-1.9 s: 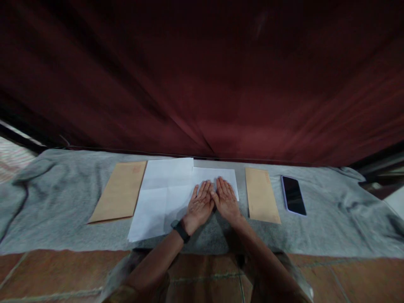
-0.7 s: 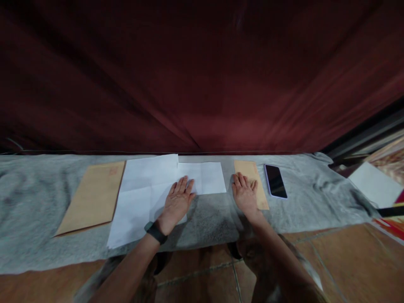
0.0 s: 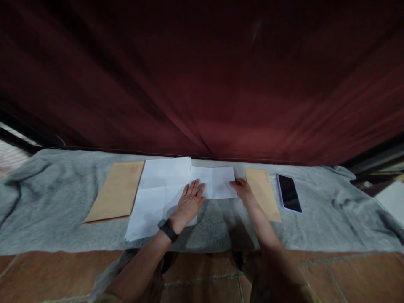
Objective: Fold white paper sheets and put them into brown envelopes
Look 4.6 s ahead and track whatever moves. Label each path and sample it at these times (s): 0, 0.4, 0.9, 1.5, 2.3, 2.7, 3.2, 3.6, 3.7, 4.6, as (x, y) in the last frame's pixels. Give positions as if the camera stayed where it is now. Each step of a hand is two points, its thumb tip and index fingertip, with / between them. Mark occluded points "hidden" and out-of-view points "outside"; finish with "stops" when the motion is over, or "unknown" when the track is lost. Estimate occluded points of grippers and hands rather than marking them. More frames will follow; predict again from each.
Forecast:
folded white paper: (213, 183) (223, 184) (224, 194) (226, 205) (227, 209) (227, 200) (227, 196) stops
left hand: (202, 198)/(204, 187) (212, 202)/(217, 187) (213, 218)/(223, 208) (214, 231)/(224, 222) (208, 223)/(218, 221) (213, 210)/(213, 214) (212, 194)/(209, 197) (212, 192)/(209, 194) stops
right hand: (229, 183)/(230, 185) (238, 194)/(236, 191) unknown

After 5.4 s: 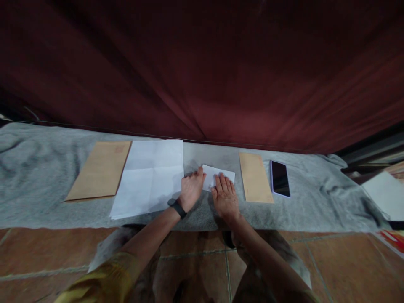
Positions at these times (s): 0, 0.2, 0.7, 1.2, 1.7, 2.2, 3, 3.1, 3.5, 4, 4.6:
left hand: (204, 176)/(201, 172) (203, 182)/(205, 177) (218, 206)/(213, 187) (220, 212)/(206, 187) (218, 211)/(203, 187) (216, 210)/(205, 187) (215, 210)/(203, 186) (215, 210)/(203, 187) (214, 200)/(206, 183) (215, 186)/(211, 171) (212, 184)/(205, 169)
right hand: (214, 190)/(216, 177) (213, 190)/(216, 177) (214, 191)/(216, 178) (218, 191)/(222, 177) (226, 195)/(230, 181) (205, 192)/(203, 181) (216, 190)/(219, 176) (217, 190)/(221, 176) (218, 190)/(222, 176) (218, 190)/(222, 176) (223, 185)/(224, 175)

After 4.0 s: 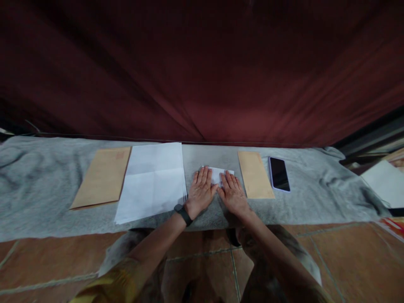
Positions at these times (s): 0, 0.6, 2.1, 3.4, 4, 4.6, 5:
folded white paper: (217, 179) (215, 179) (217, 184) (215, 177) (222, 166) (216, 171) (205, 176)
left hand: (215, 186)/(211, 171) (212, 184)/(205, 169) (214, 180)/(214, 179) (204, 172)/(200, 171) (218, 184)/(206, 158) (210, 176)/(213, 169) (203, 171)/(199, 167)
right hand: (219, 189)/(222, 175) (223, 184)/(224, 174) (225, 173)/(223, 172) (229, 178)/(233, 177) (239, 167)/(241, 170) (234, 170)/(225, 171) (220, 181)/(219, 181)

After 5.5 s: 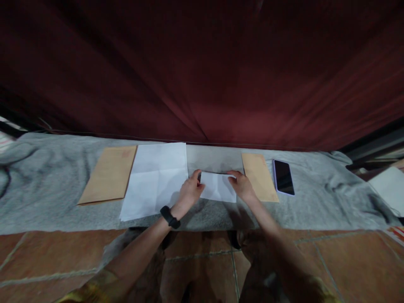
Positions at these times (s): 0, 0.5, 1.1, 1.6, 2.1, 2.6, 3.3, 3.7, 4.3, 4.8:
left hand: (200, 185)/(201, 172) (210, 187)/(212, 177) (224, 201)/(213, 179) (221, 201)/(212, 181) (220, 201)/(212, 181) (218, 201)/(210, 181) (213, 201)/(202, 182) (207, 201)/(201, 184) (206, 207)/(202, 192) (219, 223)/(212, 202)
right hand: (230, 178)/(225, 175) (216, 189)/(212, 179) (218, 194)/(216, 180) (223, 193)/(228, 178) (226, 192)/(229, 178) (221, 194)/(222, 181) (222, 194)/(228, 179) (223, 194)/(229, 178) (224, 194)/(229, 179) (212, 204)/(206, 191)

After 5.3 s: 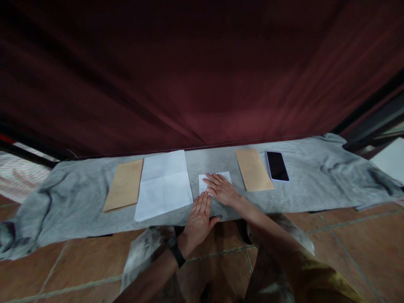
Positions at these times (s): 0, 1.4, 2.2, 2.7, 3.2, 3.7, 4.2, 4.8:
folded white paper: (215, 183) (216, 183) (217, 181) (222, 186) (222, 186) (221, 187) (228, 184) (228, 184)
brown envelope: (125, 184) (125, 184) (125, 184) (121, 184) (117, 186) (149, 186) (188, 185) (190, 187)
left hand: (217, 217)/(211, 198) (209, 197)/(208, 186) (200, 180)/(200, 179) (142, 186)/(129, 183) (119, 195)/(102, 201) unknown
right hand: (208, 191)/(204, 181) (221, 190)/(221, 177) (227, 183)/(224, 184) (231, 182)/(228, 176) (231, 182)/(229, 176) (231, 179)/(230, 171) (213, 186)/(207, 186) (213, 189)/(210, 187)

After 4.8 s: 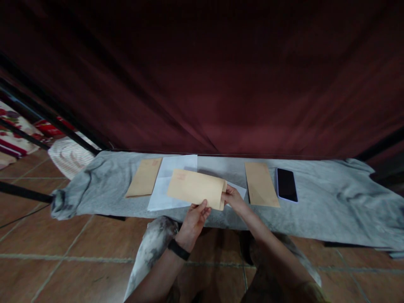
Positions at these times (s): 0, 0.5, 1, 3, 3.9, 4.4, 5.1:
brown envelope: (197, 189) (202, 196) (202, 200) (208, 201) (182, 190) (181, 189) (188, 188)
left hand: (208, 200)/(201, 203) (211, 216)/(206, 190) (205, 216)/(208, 188) (207, 212)/(220, 192) (188, 197)/(191, 179) (188, 194)/(190, 177) (192, 195)/(193, 175)

